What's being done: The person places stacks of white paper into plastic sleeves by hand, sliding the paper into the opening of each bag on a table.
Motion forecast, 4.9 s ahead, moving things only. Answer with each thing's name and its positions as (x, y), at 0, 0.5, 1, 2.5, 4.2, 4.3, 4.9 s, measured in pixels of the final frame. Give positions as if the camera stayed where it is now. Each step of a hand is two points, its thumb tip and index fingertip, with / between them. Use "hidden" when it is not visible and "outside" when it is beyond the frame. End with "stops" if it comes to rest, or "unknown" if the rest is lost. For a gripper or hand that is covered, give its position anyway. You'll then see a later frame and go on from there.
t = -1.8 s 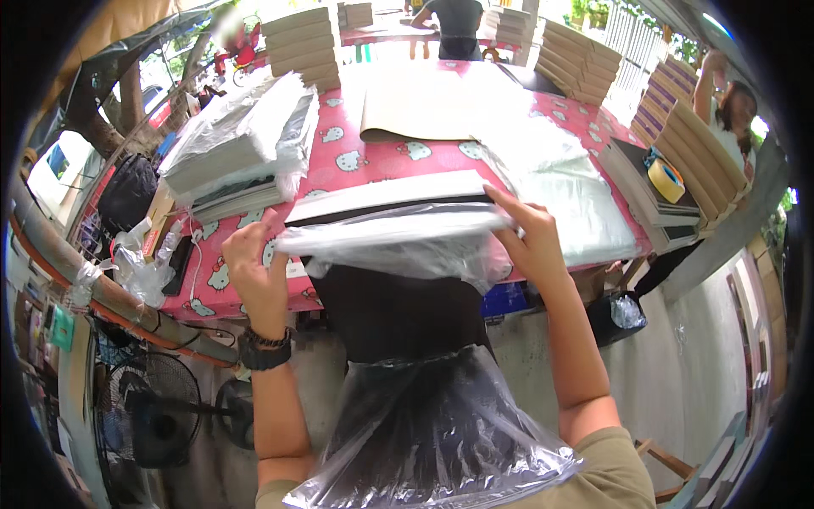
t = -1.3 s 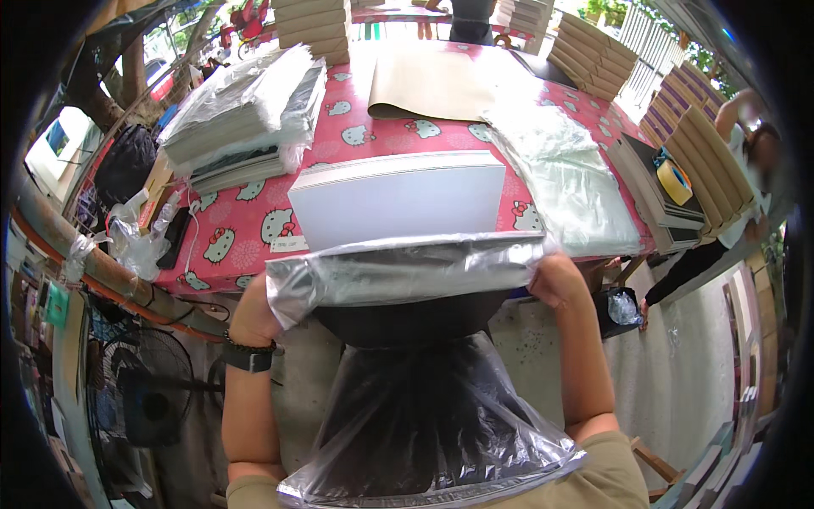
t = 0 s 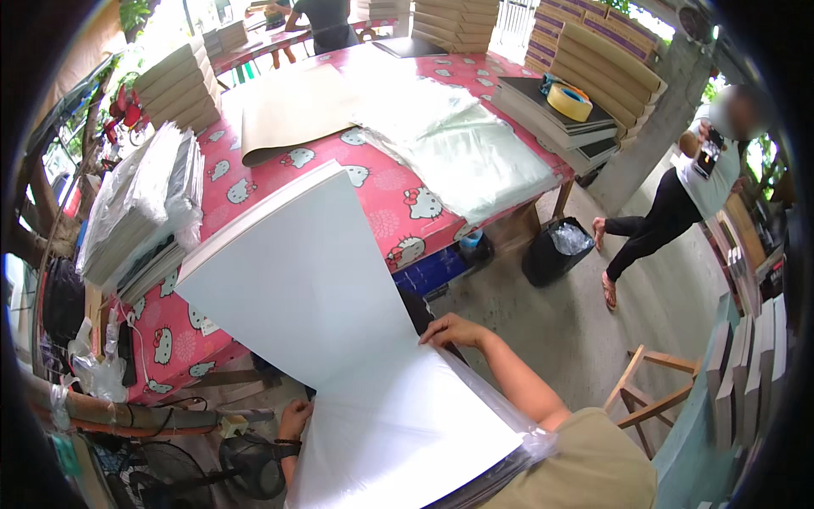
clear plastic sleeve: (407, 433) (405, 430) (415, 446) (382, 448) stops
clear plastic sleeve: hidden hidden hidden (406, 233) (343, 331) (343, 332) (335, 322)
clear plastic sleeve: hidden hidden hidden (406, 233) (341, 335) (341, 337) (334, 329)
left hand: (311, 405)/(311, 407) (313, 397)/(307, 386) (309, 445)/(331, 411) (320, 364)/(275, 287) (302, 291)/(320, 293) (298, 290)/(317, 293) (293, 293)/(311, 286)
right hand: (433, 343)/(424, 342) (420, 332)/(419, 335) (416, 395)/(389, 392) (353, 322)/(352, 312) (346, 296)/(353, 299) (345, 299)/(351, 301) (346, 287)/(351, 297)

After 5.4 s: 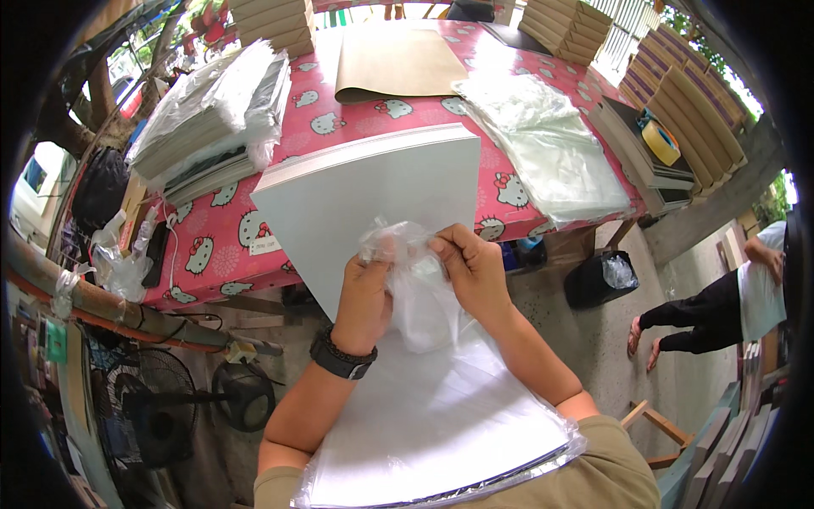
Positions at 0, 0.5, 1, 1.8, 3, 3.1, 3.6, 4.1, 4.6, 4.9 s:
clear plastic sleeve: (417, 282) (418, 289) (431, 278) (257, 318) (393, 337) (369, 334) (387, 207) (393, 271) (434, 431) (438, 435)
clear plastic sleeve: (413, 290) (414, 295) (413, 290) (209, 368) hidden hidden (277, 303) (239, 334) (276, 366) (303, 362)
left hand: (394, 247)/(405, 235) (390, 247)/(405, 239) (368, 252)/(385, 248) (415, 359)/(407, 323) (260, 317)/(290, 293) (229, 301)/(255, 269) (246, 213)/(240, 198) (307, 313)/(313, 313) (338, 338)/(336, 348) (340, 342)/(342, 349)
right hand: (433, 245)/(434, 250) (433, 247)/(438, 253) (493, 211)/(489, 223) (403, 304)/(402, 295) (561, 283)/(496, 255) (539, 336)/(493, 309) (504, 174)/(497, 169) (496, 279)/(490, 270) (475, 295)/(479, 292) (471, 321)/(473, 319)

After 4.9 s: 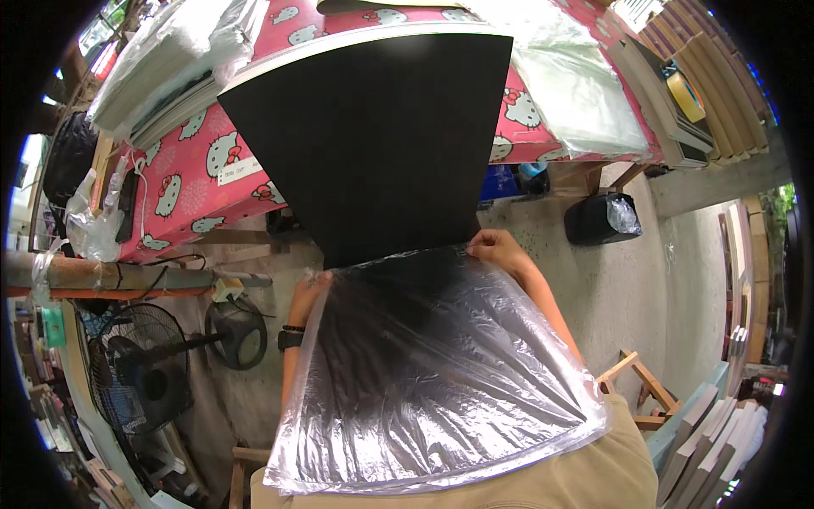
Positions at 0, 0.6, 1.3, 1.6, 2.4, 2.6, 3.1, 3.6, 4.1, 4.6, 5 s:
large album with black and white pages: (394, 229) (387, 224) (387, 224) (387, 224) (387, 224) (387, 224) (387, 209) (387, 227) (388, 219) stops
clear plastic sleeve: (286, 295) (250, 254) (343, 133) (367, 83) hidden (341, 253) hidden (404, 167) (404, 292) (449, 341) (430, 326)
left hand: (326, 271)/(328, 278) (208, 213)/(227, 194) (359, 152)/(377, 158) (300, 179)/(356, 190) (202, 234)/(257, 215) (190, 260)/(227, 235) (219, 134)/(195, 99) (218, 193)/(239, 179) (317, 274)/(324, 272) (315, 285)/(319, 291) (313, 251)/(318, 258)
right hand: (469, 250)/(471, 247) (449, 306)/(428, 284) (398, 158)/(402, 168) (468, 117)/(456, 125) (577, 163)/(553, 172) (531, 239)/(503, 240) (526, 97)/(519, 49) (530, 130)/(514, 129) (477, 236)/(476, 231) (484, 237)/(479, 231) (470, 225)/(471, 219)

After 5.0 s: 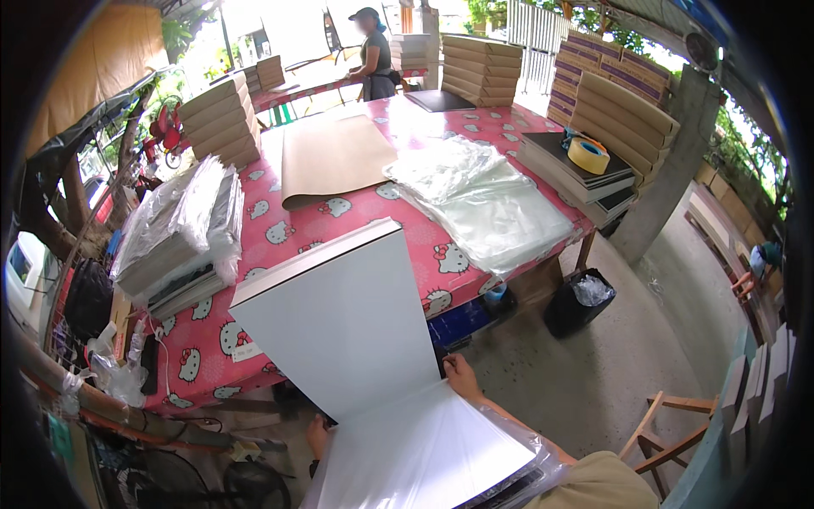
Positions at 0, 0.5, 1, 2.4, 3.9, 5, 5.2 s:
clear plastic sleeve: (426, 452) (430, 455) (429, 477) (423, 457) stops
clear plastic sleeve: hidden hidden hidden (516, 206) (372, 353) (392, 358) (470, 299)
clear plastic sleeve: hidden hidden hidden (516, 206) (363, 366) (343, 403) (271, 415)
left hand: (320, 414)/(326, 419) (306, 414)/(307, 413) (370, 438)/(373, 423) (356, 423)/(354, 407) (348, 336)/(353, 318) (300, 378)/(305, 367) (171, 421)/(181, 417)
right hand: (445, 364)/(446, 359) (443, 364)/(433, 359) (431, 406)/(426, 398) (556, 146)/(555, 152) (389, 284)/(388, 290) (462, 269)/(454, 286) (554, 215)/(543, 224)

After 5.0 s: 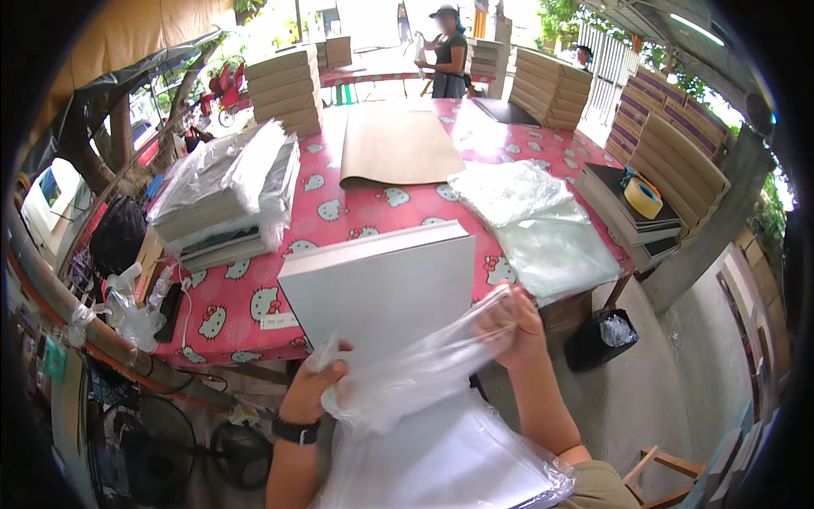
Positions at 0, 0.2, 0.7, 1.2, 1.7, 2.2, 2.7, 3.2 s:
large album with black and white pages: (394, 344) (394, 344) (394, 344) (394, 344) (392, 372) (398, 386) (397, 375) (394, 376)
clear plastic sleeve: (432, 359) (516, 316) (362, 428) (353, 416) (386, 290) (397, 363) (426, 485) (430, 497)
clear plastic sleeve: (369, 394) (288, 391) (304, 433) (300, 401) (298, 370) (297, 417) (329, 407) (334, 407)
left hand: (332, 361)/(338, 351) (180, 377)/(192, 376) (316, 414)/(333, 400) (281, 435)/(302, 410) (279, 297)/(263, 271) (293, 365)/(297, 356) (336, 406)/(329, 403) (341, 408)/(334, 403)
right hand: (519, 285)/(509, 300) (610, 251)/(599, 258) (451, 450)/(449, 447) (493, 422)/(463, 421) (493, 262)/(486, 250) (485, 329)/(477, 325) (469, 377)/(469, 374) (469, 376)/(466, 379)

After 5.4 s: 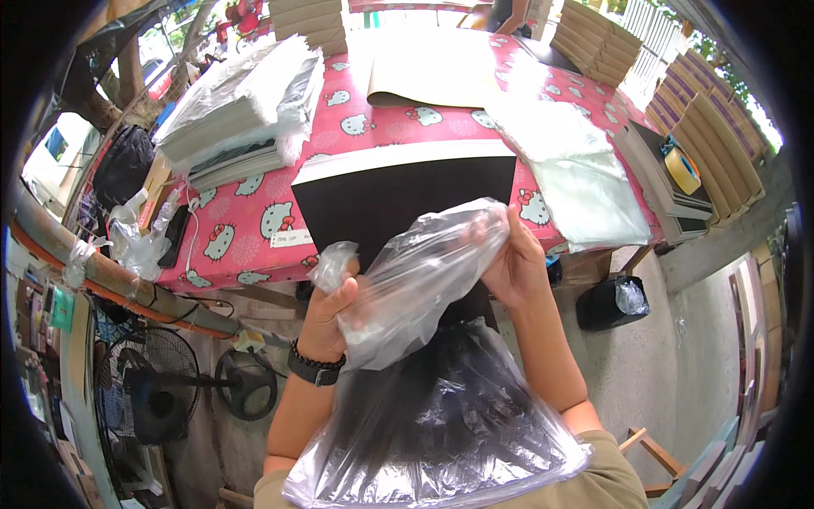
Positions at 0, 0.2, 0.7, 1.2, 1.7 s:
clear plastic sleeve: (410, 282) (395, 298) (408, 328) (418, 317) (406, 293)
left hand: (347, 281)/(360, 273) (349, 274)/(347, 261) (421, 279)/(429, 264) (413, 277)/(422, 266) (376, 269)/(390, 275)
right hand: (513, 207)/(489, 214) (484, 230)/(473, 236) (428, 260)/(433, 253) (435, 268)/(437, 265) (474, 234)/(465, 242)

